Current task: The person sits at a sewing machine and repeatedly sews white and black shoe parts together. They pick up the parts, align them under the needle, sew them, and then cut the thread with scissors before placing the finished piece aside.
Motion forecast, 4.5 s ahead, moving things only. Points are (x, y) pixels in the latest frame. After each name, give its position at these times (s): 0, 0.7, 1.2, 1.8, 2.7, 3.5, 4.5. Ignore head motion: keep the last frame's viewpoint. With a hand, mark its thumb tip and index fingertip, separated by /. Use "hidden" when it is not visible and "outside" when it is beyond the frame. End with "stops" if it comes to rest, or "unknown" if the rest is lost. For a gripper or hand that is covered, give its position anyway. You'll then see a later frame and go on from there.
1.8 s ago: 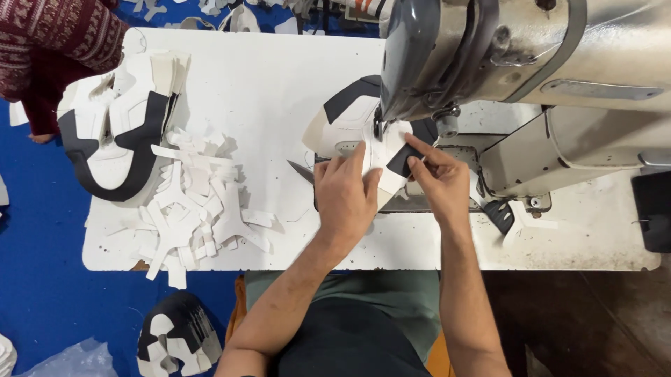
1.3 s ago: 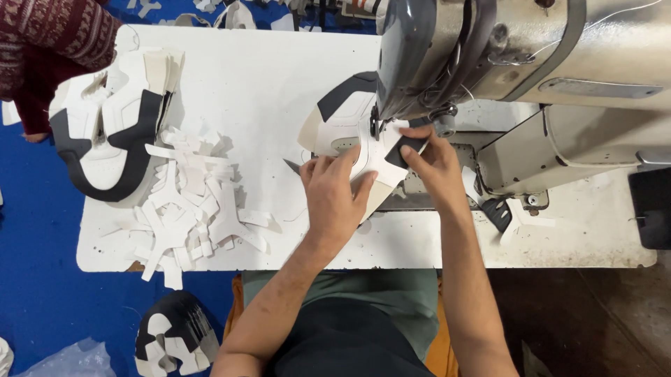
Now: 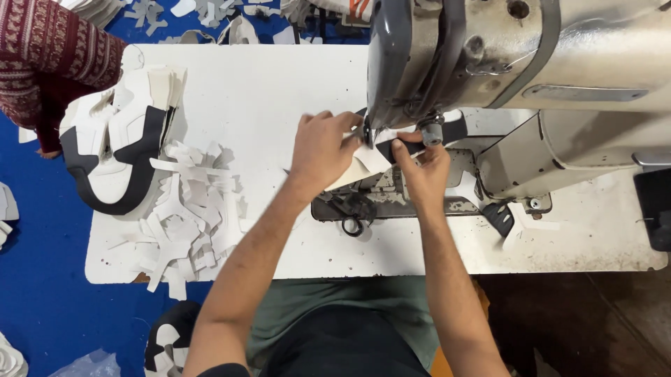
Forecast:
black and white shoe upper: (383, 150) (395, 154) (397, 150) (390, 149) stops
black and white shoe upper: (113, 141) (113, 141) (113, 141) (113, 141) (113, 141) (133, 144) (119, 192)
stack of black and white shoe uppers: (120, 143) (120, 143) (120, 143) (120, 143) (120, 143) (143, 143) (165, 202)
left hand: (359, 140)/(360, 126) (370, 159)/(362, 161) (366, 162)/(370, 166) (361, 141)/(358, 149) (238, 226)/(178, 213) (123, 158)/(97, 177) (112, 206)/(90, 213)
right hand: (395, 146)/(398, 138) (397, 164)/(405, 158) (396, 166)/(406, 157) (581, 176)/(613, 151) (431, 222)/(424, 218) (426, 225)/(419, 221) (430, 233)/(425, 228)

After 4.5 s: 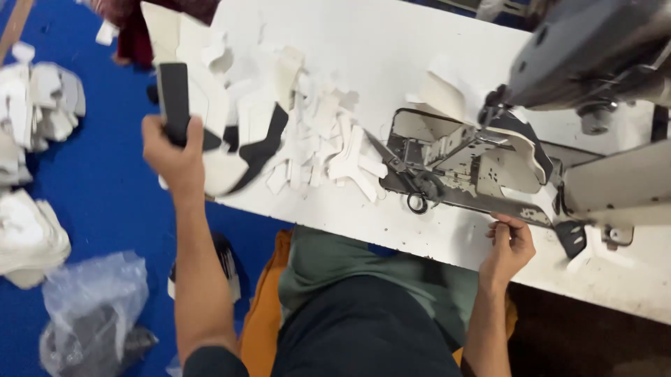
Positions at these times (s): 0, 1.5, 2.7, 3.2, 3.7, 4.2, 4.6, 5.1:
black and white shoe upper: (210, 105) (444, 212) (443, 208) (435, 207) stops
stack of black and white shoe uppers: (246, 126) (235, 103) stops
left hand: (201, 117)/(179, 119) (288, 154)/(286, 150) (399, 197)/(391, 187) (399, 204)/(396, 198) (399, 202)/(393, 203) (400, 203)/(394, 204) (413, 201)/(412, 193) (411, 202)/(410, 196)
right hand: (501, 222)/(498, 216) (440, 222)/(441, 213) (440, 220)/(433, 215) (442, 220)/(437, 214) (440, 222)/(438, 218) (441, 223)/(438, 218) (443, 225)/(440, 221) (437, 226)/(431, 222)

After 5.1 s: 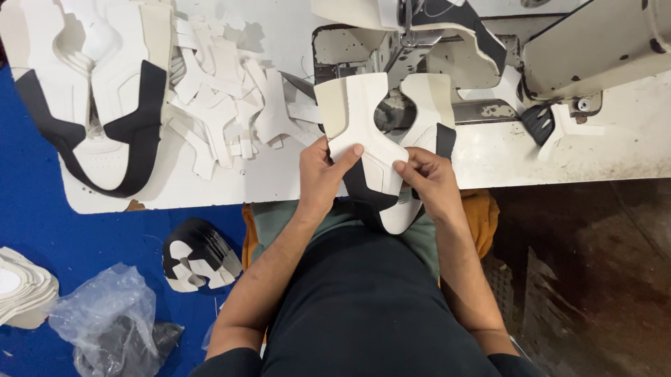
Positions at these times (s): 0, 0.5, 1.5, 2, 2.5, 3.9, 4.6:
black and white shoe upper: (386, 152) (394, 149) (385, 152) (389, 155) (389, 153) (426, 111) (425, 99)
white Y-shaped overlay piece: (362, 134) (374, 131) (357, 133) (364, 147) (361, 147) (411, 69) (420, 48)
left hand: (359, 148)/(358, 140) (364, 161)/(357, 141) (367, 150)/(358, 135) (347, 125)/(348, 117) (350, 119)/(345, 118) (402, 68)/(400, 54) (410, 18)/(402, 10)
right hand: (396, 164)/(390, 160) (403, 159)/(399, 154) (393, 166)/(387, 156) (397, 174)/(394, 164) (394, 177)/(392, 167) (447, 121)/(445, 113) (452, 86)/(448, 83)

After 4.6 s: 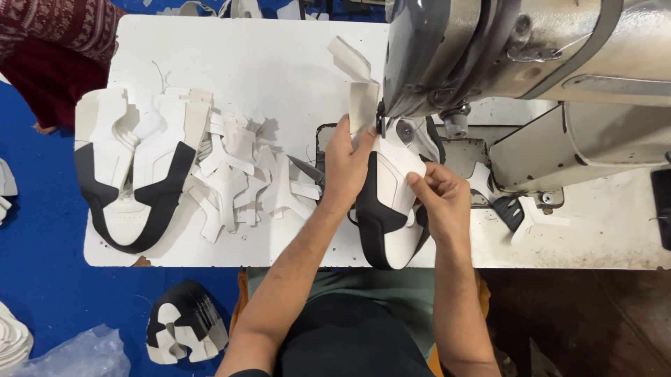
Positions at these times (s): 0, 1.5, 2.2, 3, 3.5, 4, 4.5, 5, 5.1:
black and white shoe upper: (359, 68) (359, 68) (359, 68) (359, 68) (295, 79) (151, 146) (171, 161) hidden hidden
black and white shoe upper: (393, 183) (371, 178) (400, 174) (399, 167) (399, 167) (399, 167) (399, 167) (422, 161) (421, 161)
white Y-shaped overlay piece: (390, 145) (376, 125) (361, 119) (352, 129) (352, 129) (352, 129) (352, 129) (375, 144) (375, 141)
black-handled scissors: (312, 173) (312, 173) (312, 173) (312, 173) (323, 198) (320, 240) (315, 246) (350, 251) (350, 251)
left hand: (375, 126)/(371, 120) (378, 116)/(363, 103) (367, 148)/(355, 146) (331, 149)/(326, 137) (303, 92)/(287, 88) (258, 164)/(241, 152) (250, 151)/(233, 142) (368, 162)/(361, 145) (368, 163)/(364, 139)
right hand: (411, 175)/(409, 172) (389, 135)/(377, 156) (625, 182)/outside (592, 202)/(649, 158) (365, 217)/(370, 194) (350, 248)/(356, 241) (330, 227)/(345, 228) (420, 214)/(442, 195) (434, 207)/(454, 185)

